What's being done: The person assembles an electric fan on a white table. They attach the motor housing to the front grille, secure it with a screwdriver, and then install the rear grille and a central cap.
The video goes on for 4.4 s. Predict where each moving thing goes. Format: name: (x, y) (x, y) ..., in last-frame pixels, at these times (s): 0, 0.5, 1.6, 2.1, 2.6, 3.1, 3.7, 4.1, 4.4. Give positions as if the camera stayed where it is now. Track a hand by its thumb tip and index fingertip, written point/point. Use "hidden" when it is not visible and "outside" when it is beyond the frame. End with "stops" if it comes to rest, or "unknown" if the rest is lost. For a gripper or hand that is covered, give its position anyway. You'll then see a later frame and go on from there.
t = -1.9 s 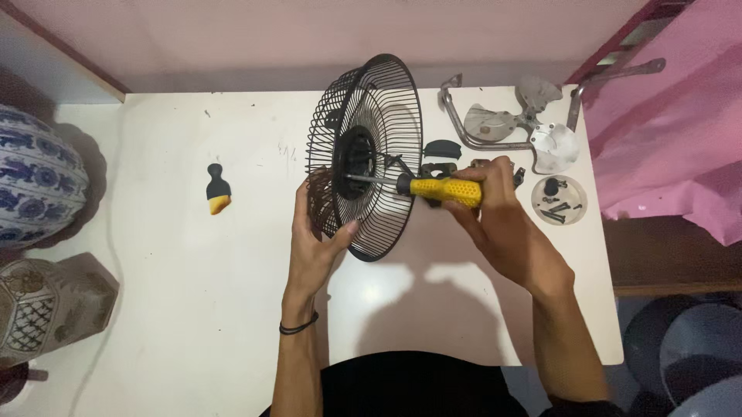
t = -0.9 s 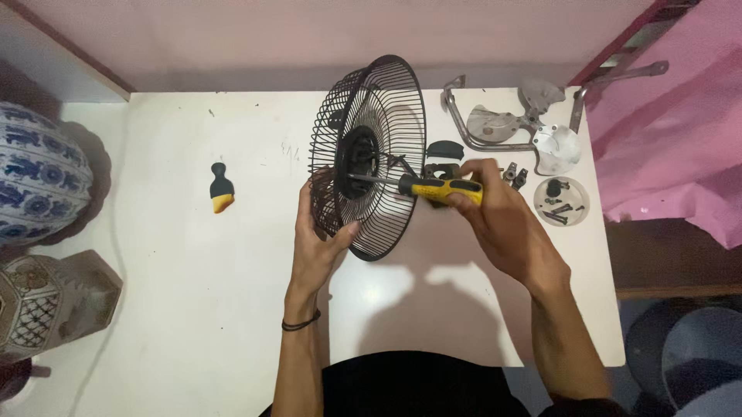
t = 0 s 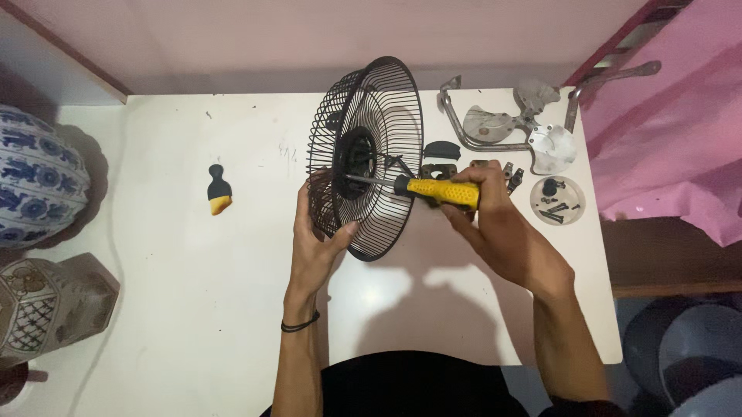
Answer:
right hand: (445, 210)/(462, 179) (451, 197)/(472, 173) (452, 195)/(473, 184) (447, 206)/(467, 181) (443, 211)/(455, 173) (440, 205)/(460, 177) (438, 214)/(454, 178) (442, 199)/(462, 182) (447, 200)/(463, 192)

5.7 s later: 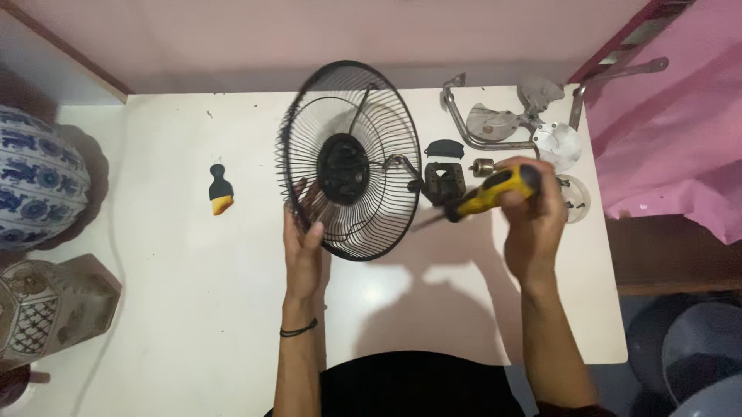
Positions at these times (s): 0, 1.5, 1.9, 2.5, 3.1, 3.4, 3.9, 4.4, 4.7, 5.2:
black wire fan grille with hub: (348, 163) (345, 196) (342, 196) (343, 194) (342, 196) (342, 203) (351, 197) (346, 205) (347, 210) (355, 214)
yellow and black screwdriver: (481, 198) (438, 230) (442, 230) (446, 233) (443, 235) (442, 237) (443, 236) stops
left hand: (324, 221)/(308, 182) (313, 284)/(306, 240) (306, 282)/(304, 239) (295, 265)/(302, 222) (299, 278)/(300, 235) (303, 292)/(305, 259) (313, 282)/(311, 235) (300, 255)/(304, 238) (290, 241)/(258, 207) (356, 256)/(349, 189)
right hand: (504, 187)/(502, 171) (417, 233)/(433, 210) (419, 236)/(439, 207) (418, 239)/(439, 210) (419, 241)/(432, 217) stops

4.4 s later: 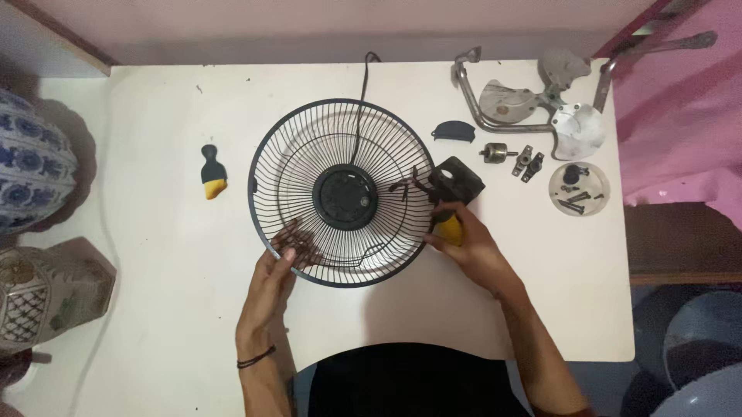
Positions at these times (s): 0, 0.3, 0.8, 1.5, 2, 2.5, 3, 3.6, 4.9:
black wire fan grille with hub: (343, 193) (345, 199) (353, 203) (353, 206) (353, 202) (352, 205) (355, 201) (358, 205) (355, 210)
yellow and black screwdriver: (450, 231) (453, 230) (454, 229) (451, 225) (450, 223) (450, 219) (459, 221) (466, 225) (467, 230)
left hand: (294, 248)/(300, 227) (283, 236)/(247, 199) (355, 248)/(347, 176) (374, 241)/(352, 189) (370, 225)/(355, 185) (372, 229)/(355, 190) (312, 215)/(311, 190) (266, 229)/(290, 212) (318, 201)/(352, 188)
right hand: (423, 237)/(435, 214) (423, 239)/(436, 215) (427, 234)/(437, 212) (429, 227)/(438, 199) (430, 215)/(447, 190) (431, 215)/(450, 191) (430, 213)/(453, 199) (441, 220)/(447, 218) (442, 214)/(448, 211)

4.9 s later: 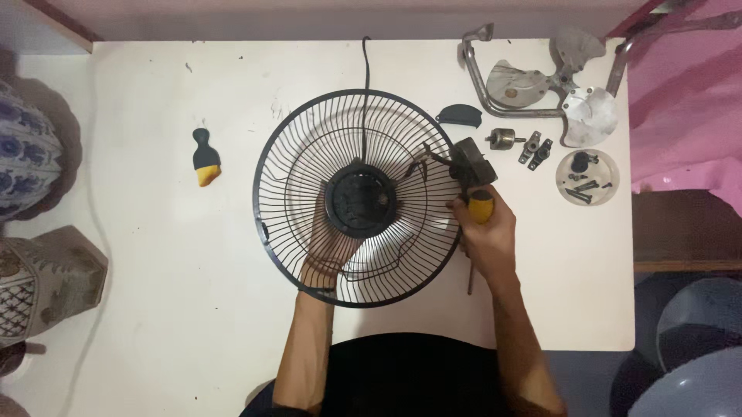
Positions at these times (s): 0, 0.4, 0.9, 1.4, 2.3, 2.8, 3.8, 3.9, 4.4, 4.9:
yellow and black screwdriver: (479, 220) (489, 217) (491, 211) (491, 212) (510, 207) (532, 208) (516, 203) (518, 205) (492, 210) (514, 199)
left hand: (321, 188)/(357, 174) (316, 195)/(345, 171) (313, 192)/(350, 172) (312, 191)/(345, 170) (318, 194)/(346, 167) (317, 193)/(352, 175) (322, 195)/(342, 172) (322, 195)/(335, 174) (381, 243)/(374, 183) (389, 237)/(393, 173)
right hand: (452, 203)/(458, 200) (454, 204)/(460, 203) (449, 203)/(459, 202) (441, 207)/(457, 204) (447, 203)/(462, 196) (452, 198)/(466, 197) (451, 195)/(467, 188) (453, 196)/(468, 187) (448, 200)/(465, 197) (450, 201)/(467, 191)

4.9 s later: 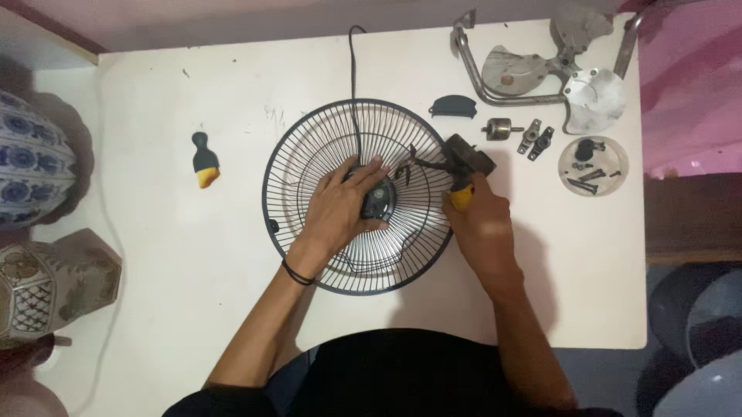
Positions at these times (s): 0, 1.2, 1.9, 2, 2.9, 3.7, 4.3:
black wire fan grille with hub: (361, 197) (363, 200) (372, 202) (370, 204) (432, 108) (429, 130) (407, 142)
yellow and black screwdriver: (461, 198) (491, 230) (476, 304) stops
dark motor stator with wires: (468, 158) (473, 162) (473, 162) (473, 162) (471, 159) (482, 174) (479, 170)
left hand: (382, 233)/(384, 169) (333, 219)/(335, 191) (305, 243)/(277, 216) (303, 242)/(278, 212) (323, 177)/(309, 149) (313, 182)/(341, 156) (305, 186)/(332, 155)
right hand: (440, 196)/(459, 185) (478, 199)/(497, 180) (479, 246)/(492, 211) (443, 282)/(444, 245) (534, 161)/(508, 146) (544, 177)/(521, 177) (513, 168)/(489, 159)

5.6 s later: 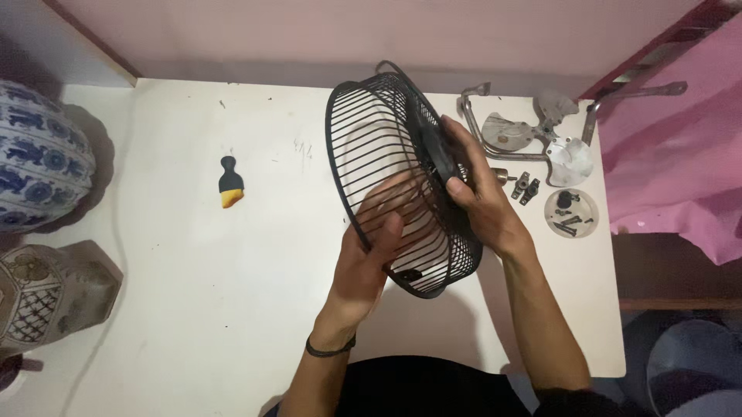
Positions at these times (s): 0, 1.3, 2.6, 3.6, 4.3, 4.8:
black wire fan grille with hub: (406, 183) (382, 192) (362, 192) (369, 189) (391, 177) (389, 171)
dark motor stator with wires: hidden (464, 207) (464, 207) hidden hidden (450, 217)
left hand: (394, 213)/(406, 177) (349, 214)/(373, 192) (284, 211)/(327, 189) (297, 202)/(341, 178) (386, 209)/(375, 171) (333, 211)/(331, 169)
right hand: (443, 182)/(448, 120) (407, 196)/(430, 137) (396, 232)/(409, 170) (406, 204)/(414, 192) (438, 183)/(433, 178) (477, 194)/(470, 183)

